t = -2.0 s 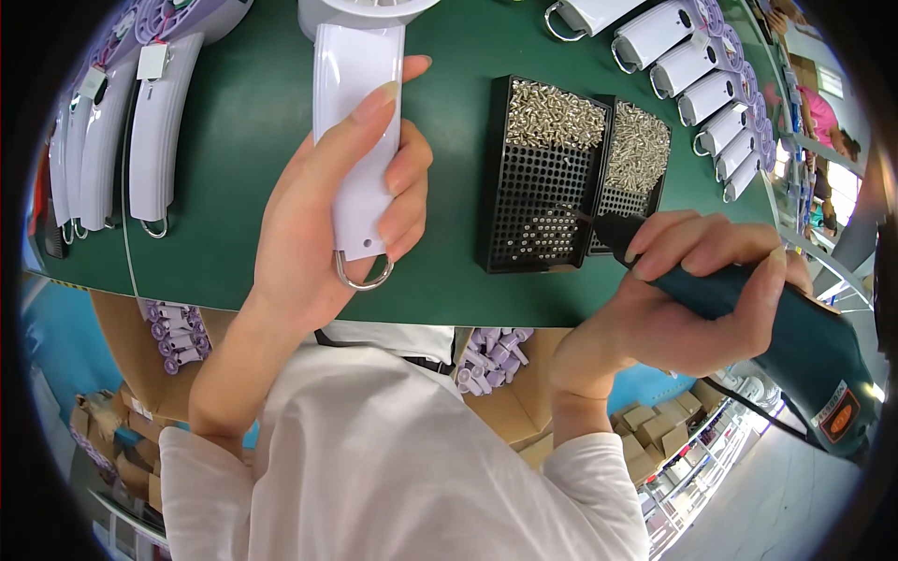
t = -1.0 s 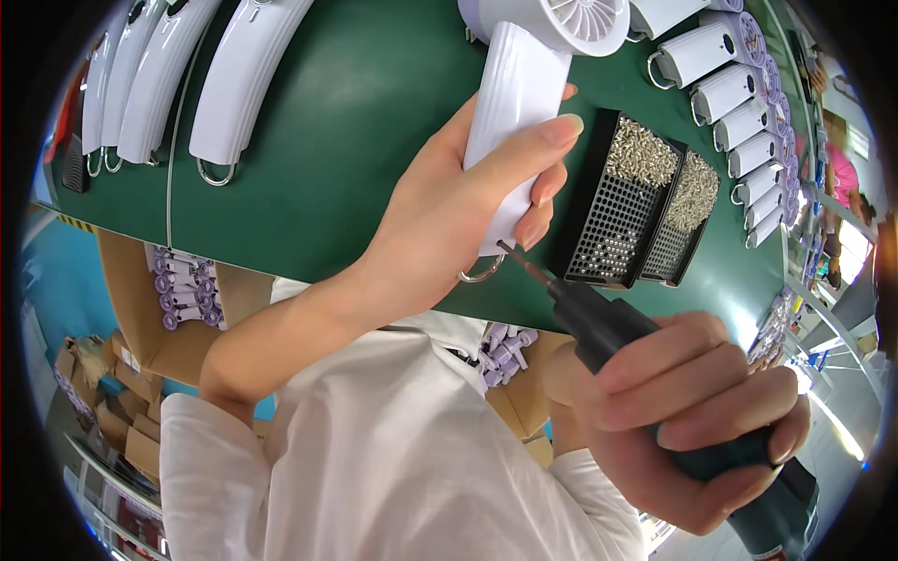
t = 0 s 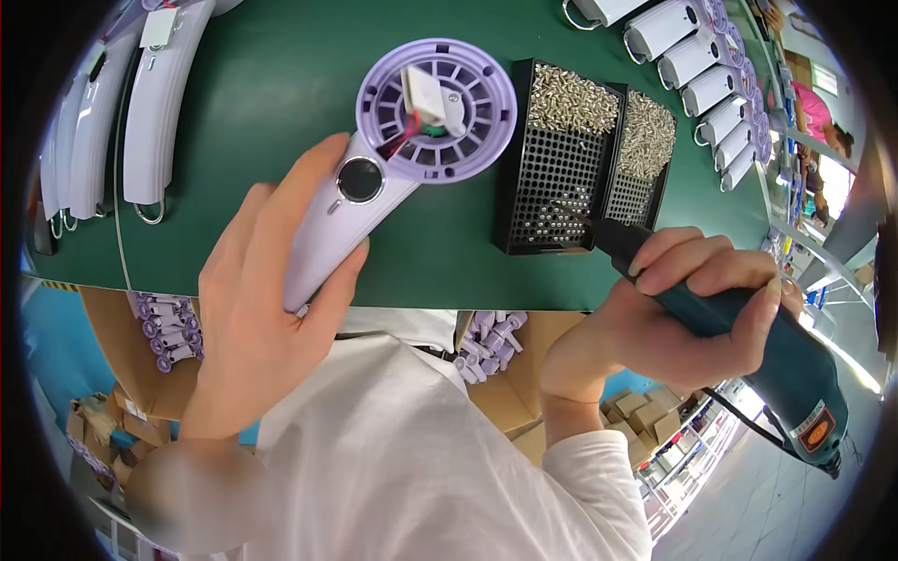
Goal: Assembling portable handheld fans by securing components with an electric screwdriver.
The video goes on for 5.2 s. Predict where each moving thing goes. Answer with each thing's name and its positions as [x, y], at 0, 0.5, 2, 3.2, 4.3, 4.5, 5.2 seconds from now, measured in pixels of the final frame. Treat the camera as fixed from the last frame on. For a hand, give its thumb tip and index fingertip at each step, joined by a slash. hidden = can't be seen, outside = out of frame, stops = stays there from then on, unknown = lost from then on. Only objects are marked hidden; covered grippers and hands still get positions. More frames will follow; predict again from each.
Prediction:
teal electric screwdriver: [737, 323] [742, 349] [722, 377] [697, 447] [781, 380] [773, 335] [765, 310]
lavender handheld fan: [379, 168] [400, 190] [416, 200] [427, 225] [413, 210] [404, 197] [392, 193]
left hand: [339, 247]/[335, 142] [341, 267]/[402, 200] [342, 274]/[421, 215] [344, 296]/[426, 240] [338, 283]/[426, 229] [347, 268]/[431, 213] [347, 265]/[423, 202]
right hand: [779, 305]/[790, 276] [803, 358]/[807, 313] [770, 401]/[801, 342] unknown

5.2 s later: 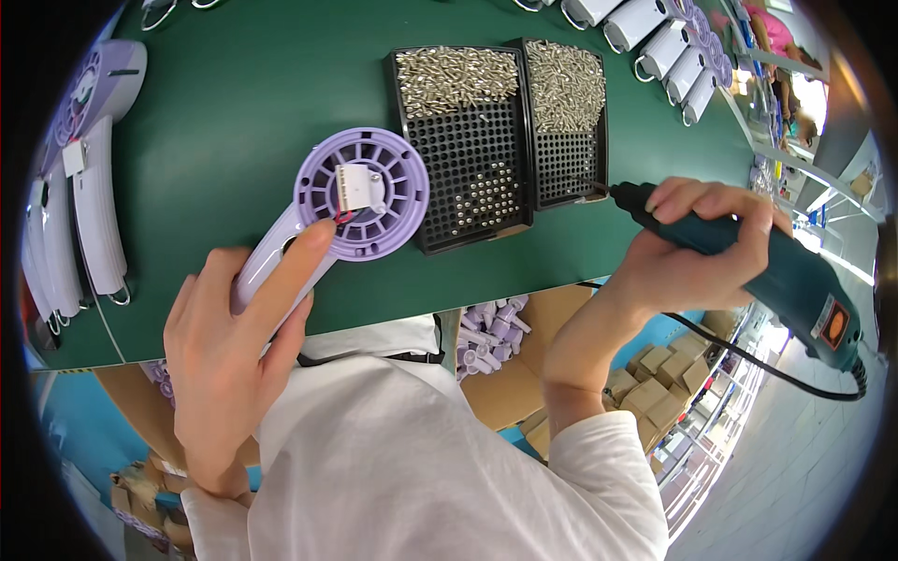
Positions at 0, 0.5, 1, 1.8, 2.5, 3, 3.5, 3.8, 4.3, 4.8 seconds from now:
teal electric screwdriver: [751, 255] [705, 469] [566, 411] hidden [753, 262] [733, 247] [730, 246] [738, 239] hidden hidden
lavender handheld fan: [309, 224] [335, 229] [346, 238] [348, 240] [716, 128] [717, 96] [727, 115] stops
left hand: [287, 301]/[323, 230] [282, 312]/[346, 242] [302, 305]/[337, 246] [303, 322]/[256, 275] [681, 146]/[678, 100] [700, 128]/[718, 106] [787, 108]/[792, 77] unknown

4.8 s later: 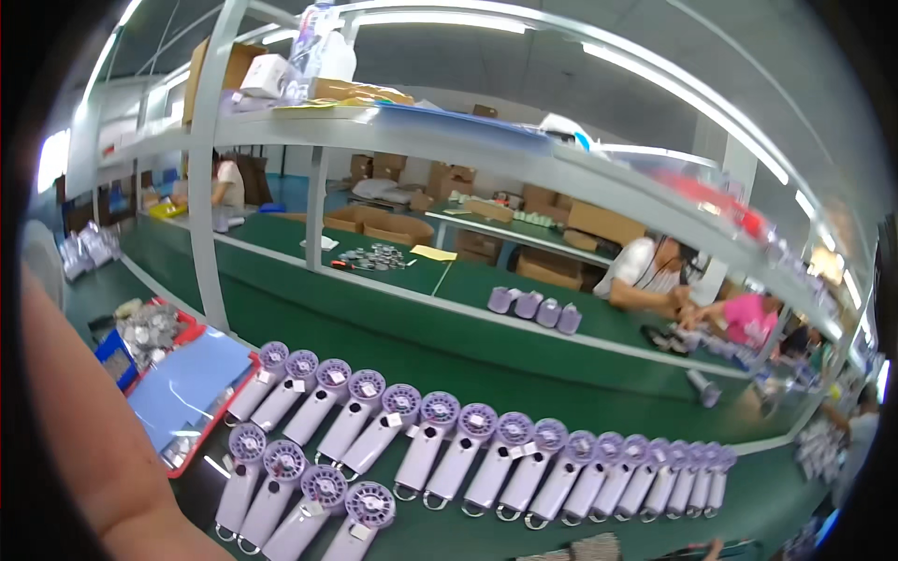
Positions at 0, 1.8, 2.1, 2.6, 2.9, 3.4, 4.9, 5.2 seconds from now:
lavender handheld fan: hidden hidden hidden hidden hidden hidden [416, 557] [404, 538]
left hand: [270, 354]/[206, 298] outside outside outside outside unknown
right hand: [724, 531]/[713, 529] outside outside outside outside unknown

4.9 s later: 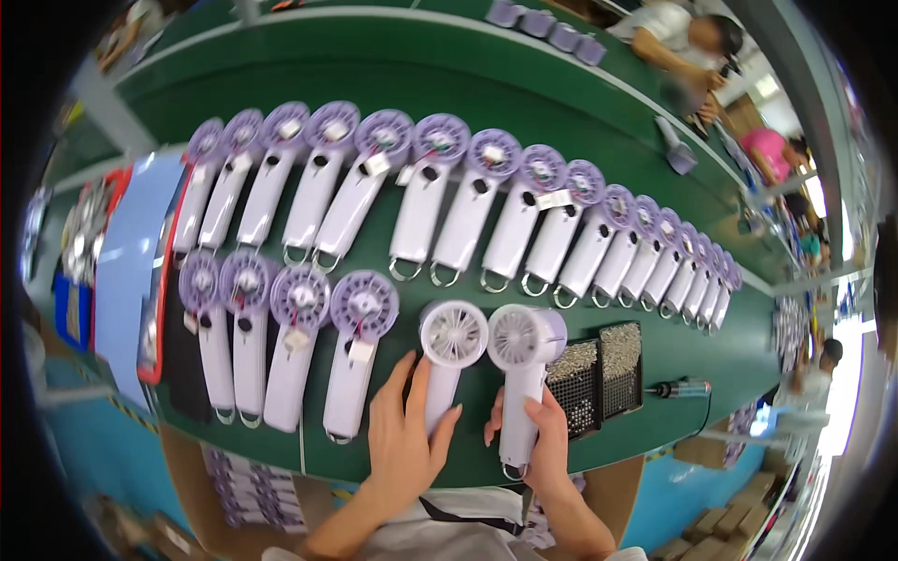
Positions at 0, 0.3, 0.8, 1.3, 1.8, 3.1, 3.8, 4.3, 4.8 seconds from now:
teal electric screwdriver: [682, 388] [682, 388] [682, 388] [682, 388] [682, 388] [682, 388] [679, 384] [714, 432] [678, 455]
lavender handheld fan: [446, 367] [430, 345] [432, 338] [423, 335] stops
lavender handheld fan: [523, 381] [504, 378] [476, 360] stops
lavender handheld fan: [676, 147] [676, 147] [676, 147] [676, 147] [648, 133] [645, 452] [525, 420] [500, 434] [482, 438]
left hand: [451, 408]/[421, 360] [441, 392]/[412, 350] [443, 400]/[438, 364] outside [311, 474]/[368, 486] [534, 473]/[521, 417] [502, 452]/[508, 416] [519, 444]/[498, 401] [508, 445]/[481, 411]
right hand: [526, 397]/[507, 380] [503, 376]/[489, 378] [477, 366]/[497, 382] [660, 217]/[654, 235] [645, 141]/[675, 139] [612, 483]/[652, 419] [696, 374]/[684, 395] [734, 418]/[727, 414] [731, 456]/[719, 430]

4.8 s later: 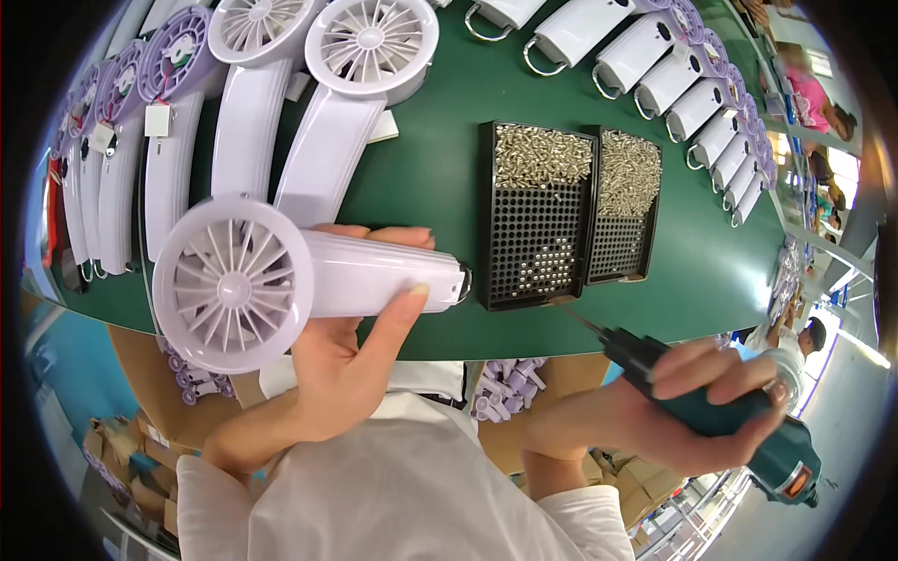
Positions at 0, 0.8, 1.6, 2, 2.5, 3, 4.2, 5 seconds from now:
teal electric screwdriver: [716, 404] [687, 369] [652, 440] [638, 413] [622, 432] [721, 424] [559, 553] outside
lavender handheld fan: [316, 278] [321, 273] [323, 267] [323, 266] [331, 266] [405, 280] [377, 304] [376, 301]
left hand: [413, 299]/[364, 230] [411, 300]/[379, 225] [414, 296]/[379, 221] [414, 294]/[379, 222] [416, 292]/[385, 224] [404, 371]/[362, 299] [354, 349]/[417, 303] [351, 350]/[416, 305]
right hand: [776, 429]/[773, 375] [757, 389]/[755, 329] [736, 488]/[743, 430] [703, 458]/[731, 386] [667, 473]/[695, 402] [752, 393]/[774, 351] outside/[756, 525] outside

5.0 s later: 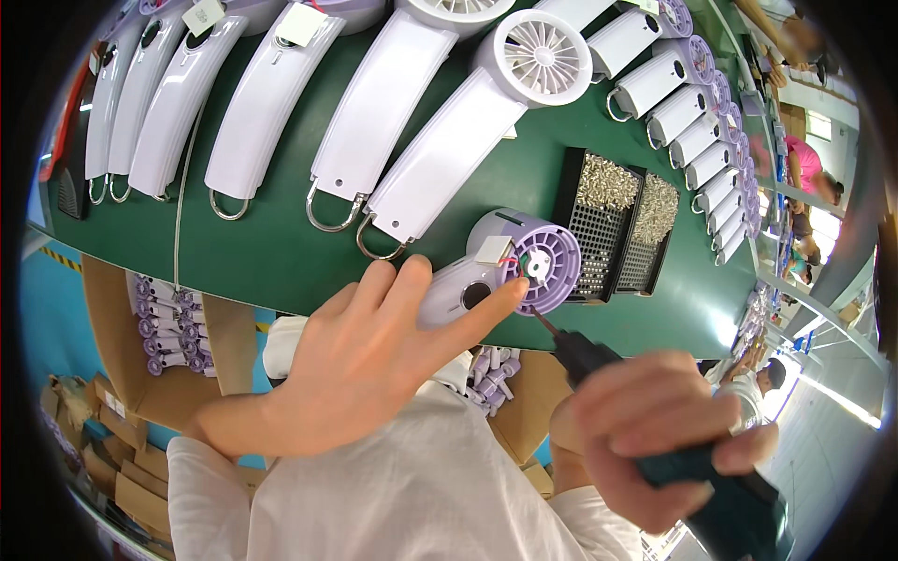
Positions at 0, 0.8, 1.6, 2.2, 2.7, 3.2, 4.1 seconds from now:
teal electric screwdriver: [681, 456] [717, 366] [704, 408] [701, 394] [714, 387] [706, 347] [712, 355]
left hand: [414, 326]/[503, 288] [400, 315]/[491, 278] [415, 338]/[501, 300] [413, 338]/[499, 301] [419, 335]/[489, 289] [427, 342]/[483, 270] [432, 328]/[495, 266]
right hand: [693, 515]/[733, 452] [749, 348]/[749, 329] [773, 489]/[788, 420] [778, 459]/[789, 387] [784, 434]/[802, 366] [779, 383]/[793, 316] [783, 389]/[795, 322]

